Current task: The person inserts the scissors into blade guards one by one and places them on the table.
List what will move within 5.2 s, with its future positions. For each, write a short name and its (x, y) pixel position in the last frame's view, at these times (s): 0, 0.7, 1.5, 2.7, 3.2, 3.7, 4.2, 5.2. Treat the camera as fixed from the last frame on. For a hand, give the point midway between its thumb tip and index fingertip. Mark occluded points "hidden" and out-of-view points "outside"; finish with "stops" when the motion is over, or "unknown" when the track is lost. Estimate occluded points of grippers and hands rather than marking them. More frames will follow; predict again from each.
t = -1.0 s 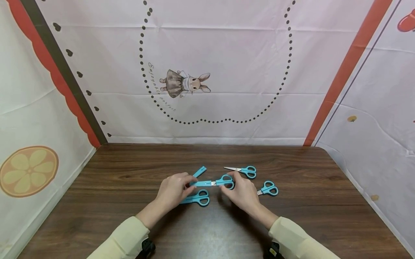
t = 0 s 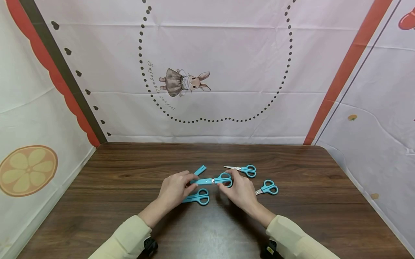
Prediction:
turquoise-handled scissors: (220, 181) (219, 180) (218, 180) (215, 181) (213, 180) stops
right hand: (219, 178) (218, 178) (217, 177) (214, 181) stops

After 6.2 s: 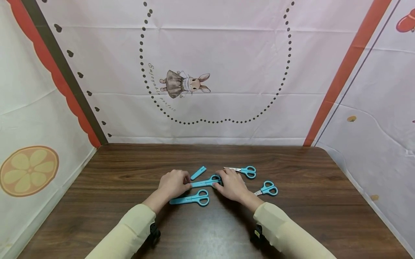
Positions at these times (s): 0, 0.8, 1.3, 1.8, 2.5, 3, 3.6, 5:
left hand: (188, 185) (191, 176) (192, 175) (193, 176) (193, 177) (193, 177) (190, 177) (186, 175)
right hand: (213, 179) (218, 173) (224, 167) (233, 162) (242, 165) (245, 168) stops

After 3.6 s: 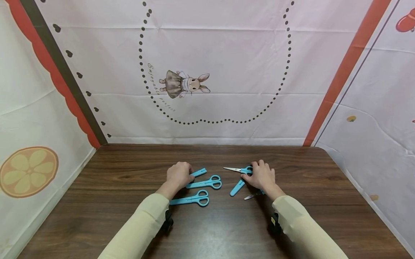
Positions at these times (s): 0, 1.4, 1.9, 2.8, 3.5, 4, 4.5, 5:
turquoise-handled scissors: (244, 170) (244, 171) (244, 171) (241, 172) (236, 174) (233, 175) (228, 178) (224, 179)
turquoise blade guard: (198, 173) (195, 172) (193, 173) (192, 174) (191, 175) (193, 177) (195, 180) (195, 182)
left hand: (190, 177) (186, 175) (185, 175) (183, 177) (181, 178) (183, 181) (185, 183) (185, 185)
right hand: (245, 171) (248, 169) (247, 169) (243, 170) (237, 172) (234, 175) (230, 177) (228, 178)

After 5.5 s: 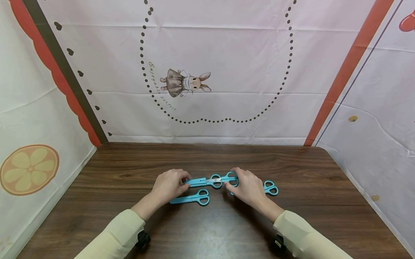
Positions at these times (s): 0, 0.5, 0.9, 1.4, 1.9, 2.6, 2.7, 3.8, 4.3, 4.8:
turquoise blade guard: (196, 181) (198, 182) (200, 182) (201, 182) (202, 182) (203, 182) (203, 182) (204, 180) stops
left hand: (187, 184) (188, 185) (189, 185) (191, 185) (191, 185) (192, 184) (193, 184) (194, 182) stops

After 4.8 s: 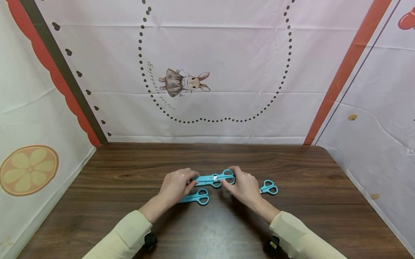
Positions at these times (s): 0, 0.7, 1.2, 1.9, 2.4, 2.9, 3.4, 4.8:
turquoise-handled scissors: (222, 177) (221, 177) (218, 176) (218, 178) (217, 179) (216, 179) (215, 177) (227, 168)
turquoise blade guard: (204, 178) (205, 179) (204, 178) (204, 181) (202, 182) (200, 182) (199, 179) (212, 170)
left hand: (196, 180) (197, 180) (196, 180) (196, 182) (195, 184) (193, 184) (192, 181) (205, 171)
right hand: (223, 176) (222, 176) (219, 174) (218, 177) (217, 177) (215, 178) (216, 177) (228, 168)

